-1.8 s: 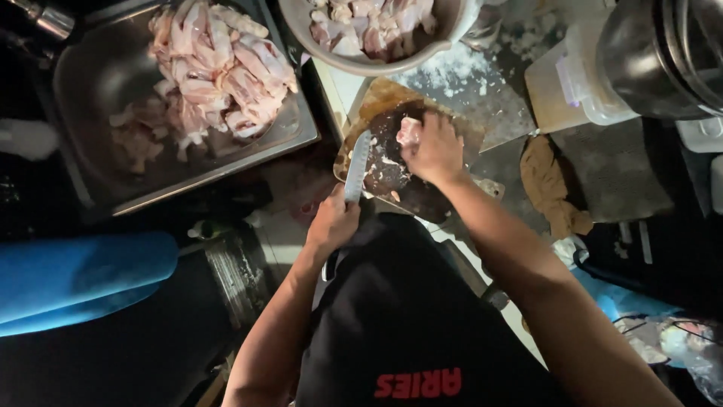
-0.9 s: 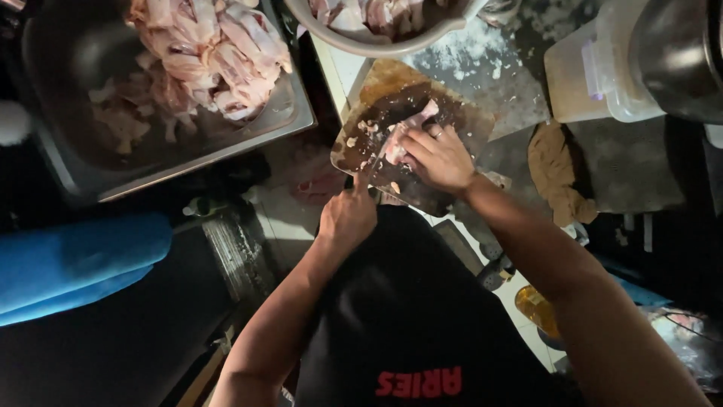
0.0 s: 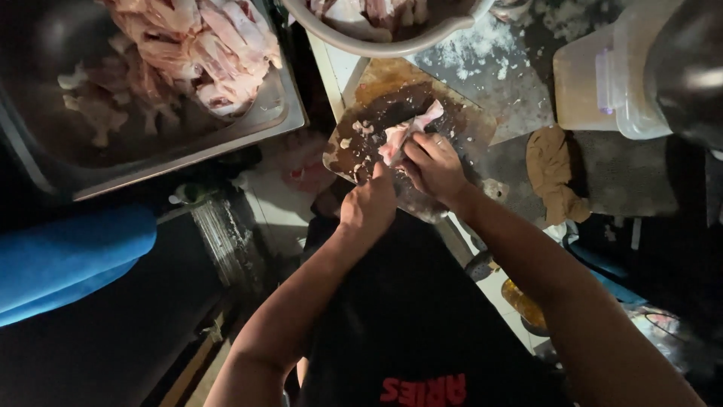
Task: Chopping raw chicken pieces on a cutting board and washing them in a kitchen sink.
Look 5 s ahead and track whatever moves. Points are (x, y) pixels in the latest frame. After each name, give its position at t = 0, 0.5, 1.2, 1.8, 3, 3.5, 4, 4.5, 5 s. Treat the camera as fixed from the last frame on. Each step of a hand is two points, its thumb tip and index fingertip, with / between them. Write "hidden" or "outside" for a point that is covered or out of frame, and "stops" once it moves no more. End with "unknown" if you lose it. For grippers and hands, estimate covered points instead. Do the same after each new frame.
kitchen knife: (391, 156) (394, 151) (381, 128) (385, 149) (387, 153) (394, 147) (391, 143) (394, 127) (383, 126)
raw chicken drumstick: (406, 132) (408, 127) (406, 145) (398, 151) (384, 147) (385, 139) (386, 137) (396, 132) (395, 145)
left hand: (386, 188)/(381, 179) (385, 179)/(382, 171) (381, 161)/(373, 159) (386, 192)/(369, 173) (377, 187)/(378, 180) (379, 176)/(381, 176) (375, 175)/(376, 172) (387, 162)/(379, 151) (377, 156)/(365, 127)
right hand: (400, 163)/(401, 145) (403, 159)/(401, 144) (410, 164)/(407, 151) (400, 165)/(423, 135) (380, 148)/(389, 140) (383, 143)/(395, 138) (386, 142)/(395, 136) (389, 134)/(396, 135) (398, 145)/(405, 134)

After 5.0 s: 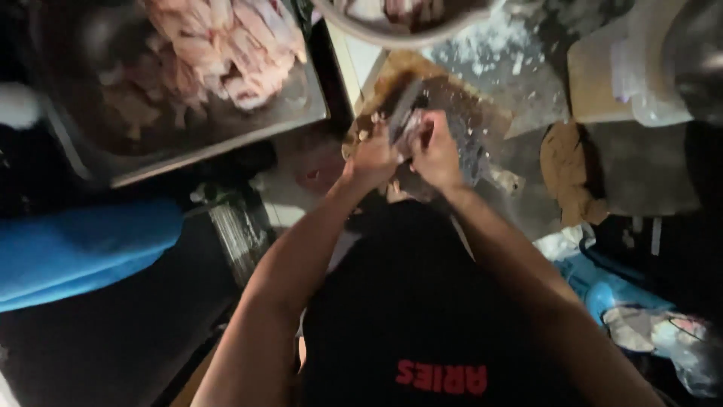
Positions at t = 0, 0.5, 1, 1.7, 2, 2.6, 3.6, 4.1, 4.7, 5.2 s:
kitchen knife: (399, 115) (338, 142) (336, 155) (337, 151) (364, 135) (367, 148) (360, 139) (383, 162) (396, 163) (415, 122)
raw chicken drumstick: (411, 129) (406, 120) (153, 49) (153, 49) hidden hidden hidden hidden hidden hidden
raw chicken drumstick: hidden hidden hidden outside (477, 43) (434, 95) (416, 125) (416, 134) (411, 129) (411, 120)
left hand: (393, 144)/(381, 116) (339, 174)/(331, 170) (332, 189)/(329, 175) (330, 181)/(328, 182) (352, 166)/(349, 164) (360, 184)/(359, 173) (354, 177)/(353, 164) (376, 197)/(372, 167) (381, 192)/(382, 169) (404, 161)/(398, 152)
right hand: (414, 130)/(421, 120) (398, 131)/(422, 125) (325, 2)/outside outside (481, 34)/(460, 44) (442, 127)/(458, 59) (421, 127)/(414, 119) (419, 152)/(413, 138) (408, 157)/(409, 139) (411, 150)/(410, 134)

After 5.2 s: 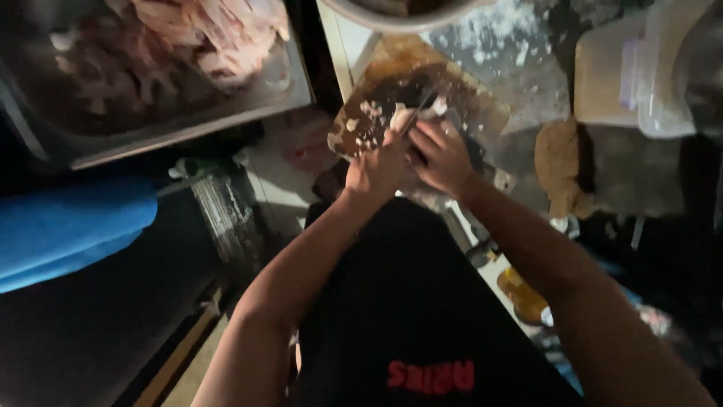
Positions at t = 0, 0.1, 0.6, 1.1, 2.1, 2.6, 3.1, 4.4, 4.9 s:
kitchen knife: (411, 119) (403, 133) (394, 119) (387, 131) (404, 141) (419, 125) (425, 116) (333, 158) (317, 154)
raw chicken drumstick: (408, 118) (408, 120) (408, 134) (413, 131) (410, 132) (416, 126) (430, 126) hidden hidden
left hand: (397, 160)/(391, 149) (387, 172)/(385, 156) (390, 144)/(372, 135) (375, 173)/(368, 143) (386, 176)/(388, 168) (403, 149)/(402, 139) (413, 142)/(400, 124) (326, 200)/(319, 175) (312, 193)/(309, 179)
right hand: (405, 150)/(405, 134) (407, 153)/(406, 138) (407, 156)/(409, 141) (413, 142)/(432, 121) (411, 126)/(422, 111) (417, 127)/(424, 116) (420, 133)/(430, 119) outside outside

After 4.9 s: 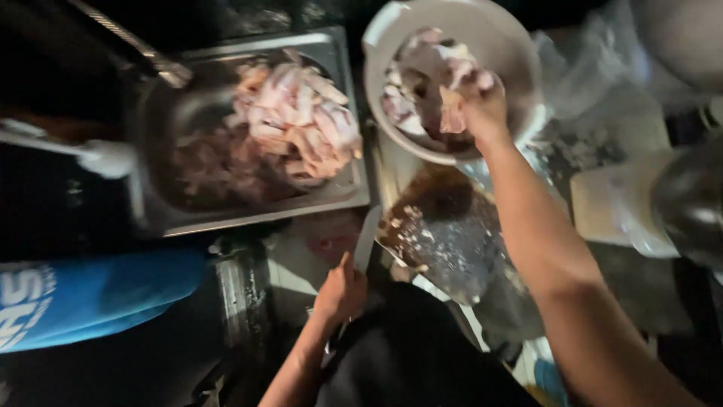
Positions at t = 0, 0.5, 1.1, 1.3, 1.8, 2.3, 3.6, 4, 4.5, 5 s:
kitchen knife: (365, 243) (411, 228) (393, 230) (394, 232) (405, 240) (404, 240) (412, 241) (427, 252) (432, 252) (447, 219)
raw chicken drumstick with skin flap: (461, 96) (457, 220) (468, 215) (472, 224) (478, 217) (473, 220) (442, 221) (445, 224) (446, 225) (447, 220)
left hand: (358, 277)/(355, 264) (400, 252)/(402, 240) (383, 262)/(381, 246) (385, 265)/(383, 252) (397, 272)/(396, 256) (397, 271)/(395, 260) (400, 273)/(397, 256) (413, 286)/(411, 259) (423, 281)/(419, 276) (433, 256)/(430, 239)
right hand: (467, 81)/(466, 90) (478, 225)/(480, 229) (461, 206)/(460, 206) (483, 211)/(458, 215) (478, 232)/(476, 201) (473, 228)/(472, 208) (440, 237)/(438, 227) (447, 247)/(450, 237) (446, 252)/(449, 235) (449, 246)/(451, 236)

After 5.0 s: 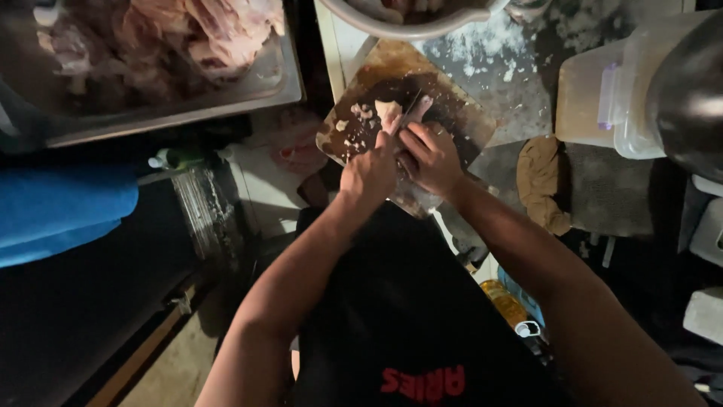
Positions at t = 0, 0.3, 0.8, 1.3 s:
kitchen knife: (402, 120) (401, 122) (359, 131) (389, 134)
raw chicken drumstick with skin flap: (400, 120) (398, 118) (403, 121) (393, 147)
left hand: (386, 164)/(382, 145) (378, 176)/(378, 159) (359, 165)/(348, 157) (372, 173)/(368, 159)
right hand: (397, 152)/(402, 139) (401, 153)/(399, 139) (404, 138)/(418, 127) (395, 136)/(401, 119)

